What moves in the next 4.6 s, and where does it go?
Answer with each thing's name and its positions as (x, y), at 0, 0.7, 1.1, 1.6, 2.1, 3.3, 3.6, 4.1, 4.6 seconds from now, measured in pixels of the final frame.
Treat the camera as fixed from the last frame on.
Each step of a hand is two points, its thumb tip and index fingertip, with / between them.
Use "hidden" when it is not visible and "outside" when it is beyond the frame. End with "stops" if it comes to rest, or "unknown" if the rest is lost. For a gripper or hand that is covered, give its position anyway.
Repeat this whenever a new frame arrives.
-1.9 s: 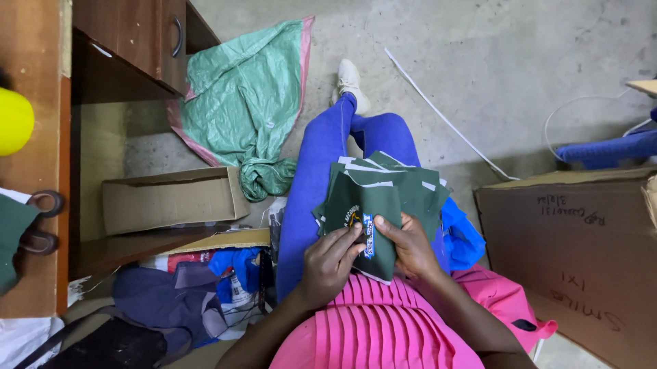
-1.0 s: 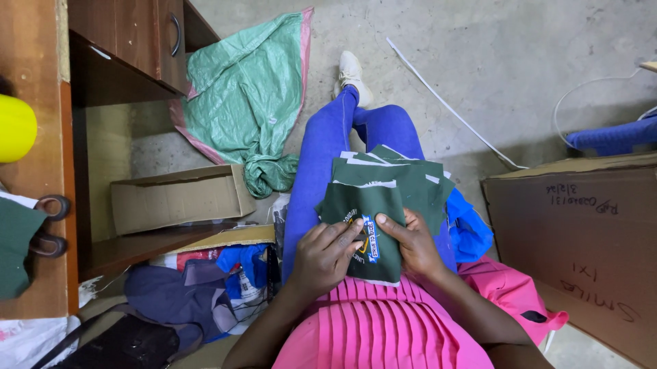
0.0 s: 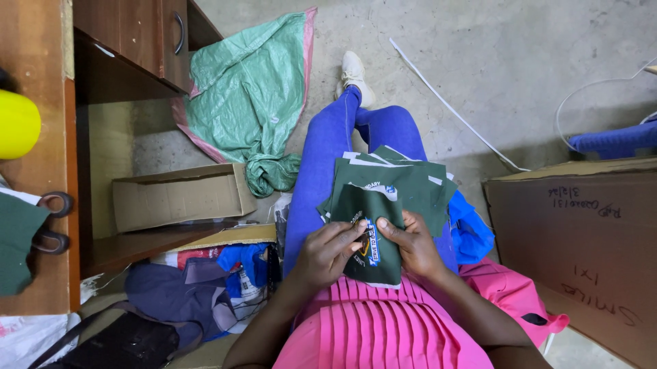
dark green fabric piece with embroidered school badge: (369, 235) (365, 237) (365, 238) (365, 237) (365, 236) (370, 200) (369, 199) (371, 212) (374, 224)
left hand: (359, 241)/(369, 223) (363, 239)/(367, 222) (361, 237)/(361, 226) (358, 234)/(362, 228) (351, 234)/(337, 203) (364, 251)/(386, 236) (355, 249)/(364, 225) (353, 236)/(347, 198) (361, 248)/(368, 228)
right hand: (371, 212)/(376, 223) (364, 214)/(369, 223) (365, 215)/(369, 221) (367, 213)/(372, 222) (376, 213)/(377, 216) (401, 193)/(390, 190) (403, 201)/(394, 181) (389, 206)/(385, 191) (382, 214)/(381, 207)

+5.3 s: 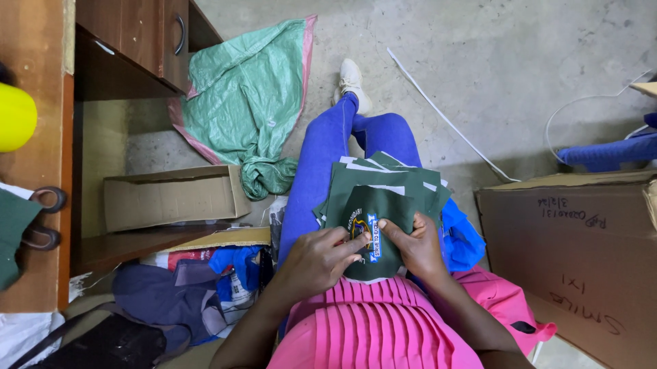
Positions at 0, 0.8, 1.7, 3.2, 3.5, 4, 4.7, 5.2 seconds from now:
right hand: (375, 217)/(388, 227) (375, 215)/(385, 223) (374, 216)/(385, 225) (377, 225)/(378, 222) stops

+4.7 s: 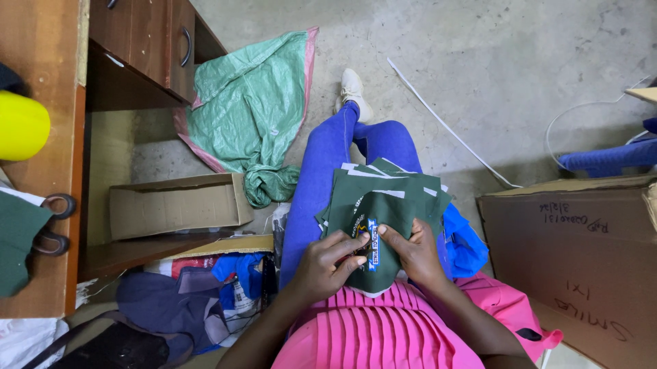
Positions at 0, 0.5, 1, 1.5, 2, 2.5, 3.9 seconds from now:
left hand: (362, 257)/(368, 235) (366, 260)/(370, 240) (365, 253)/(368, 246) (367, 258)/(373, 244) (364, 254)/(371, 240) (364, 252)/(364, 230) (358, 242)/(357, 243)

